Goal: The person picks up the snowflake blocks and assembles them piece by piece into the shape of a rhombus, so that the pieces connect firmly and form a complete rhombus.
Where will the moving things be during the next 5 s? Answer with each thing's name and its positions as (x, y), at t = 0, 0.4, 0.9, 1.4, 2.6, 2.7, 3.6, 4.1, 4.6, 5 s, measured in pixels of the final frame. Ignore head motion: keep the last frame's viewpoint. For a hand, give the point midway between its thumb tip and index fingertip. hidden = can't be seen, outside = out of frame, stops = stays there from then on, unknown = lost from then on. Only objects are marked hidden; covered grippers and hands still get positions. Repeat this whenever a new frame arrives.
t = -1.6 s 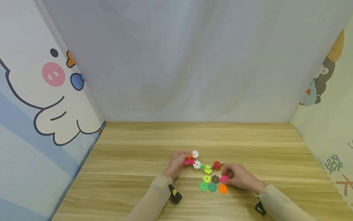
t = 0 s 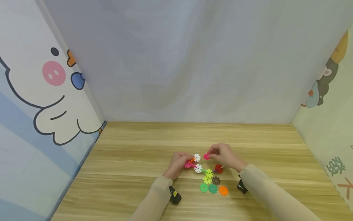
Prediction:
pink snowflake block: (207, 156) (204, 155) (202, 155) (202, 155) (200, 156) (200, 156) (200, 155) (198, 154) stops
right hand: (204, 153) (201, 151) (200, 151) (199, 151) (197, 154) (197, 154) (197, 154) (195, 151) (205, 153) (213, 165)

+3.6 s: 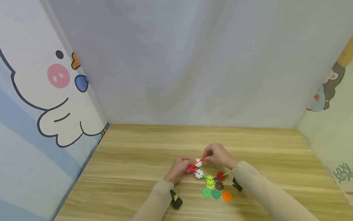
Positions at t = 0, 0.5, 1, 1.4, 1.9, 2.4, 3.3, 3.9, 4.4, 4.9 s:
orange snowflake block: (227, 196) (227, 196) (227, 196) (227, 196) (227, 196) (227, 195) (227, 190) (220, 162) (211, 153) (207, 153)
right hand: (199, 157) (198, 154) (208, 157) (216, 169) (219, 184) (221, 190) (221, 186) (216, 158) (207, 149) (204, 149)

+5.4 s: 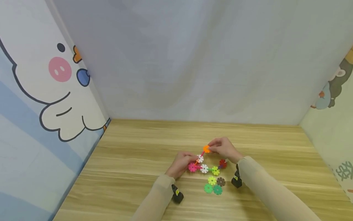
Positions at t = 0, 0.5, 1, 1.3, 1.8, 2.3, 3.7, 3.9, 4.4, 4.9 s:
pink snowflake block: (202, 154) (203, 154) (203, 155) (203, 155) (203, 156) (202, 157) (202, 157) (202, 157) (200, 158) (198, 160)
orange snowflake block: (207, 149) (207, 149) (207, 151) (206, 151) (206, 151) (205, 152) (205, 153) (205, 152) (203, 153) (200, 154)
right hand: (205, 145) (205, 145) (204, 147) (203, 147) (204, 148) (203, 148) (203, 148) (203, 148) (200, 148) (197, 149)

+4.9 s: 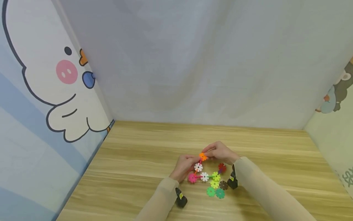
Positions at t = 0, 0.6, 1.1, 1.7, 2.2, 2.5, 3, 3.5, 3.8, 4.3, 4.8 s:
brown snowflake block: (223, 185) (223, 185) (223, 185) (223, 185) (225, 184) (226, 184) (227, 183) (228, 182) (230, 181) (230, 163) (221, 154)
right hand: (200, 151) (206, 152) (221, 175) (219, 181) (220, 180) (221, 180) (222, 178) (223, 178) (225, 175) (226, 158) (218, 151)

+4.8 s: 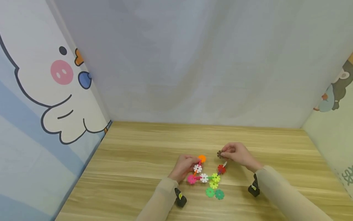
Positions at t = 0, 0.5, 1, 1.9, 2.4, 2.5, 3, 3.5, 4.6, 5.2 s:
brown snowflake block: (220, 154) (215, 154) (209, 155) (207, 156) stops
right hand: (217, 151) (212, 151) (206, 152) (204, 153) (204, 154) (204, 154) (204, 154) (202, 155) (200, 153) (206, 152)

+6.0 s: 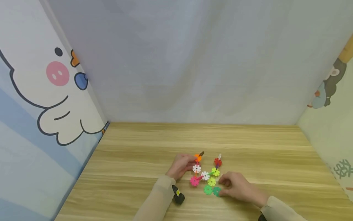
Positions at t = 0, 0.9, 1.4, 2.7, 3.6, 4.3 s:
teal snowflake block: (217, 192) (217, 190) (225, 181) (211, 151) (207, 152) (206, 152)
right hand: (214, 184) (212, 186) (219, 175) (208, 147) (204, 147) (202, 148)

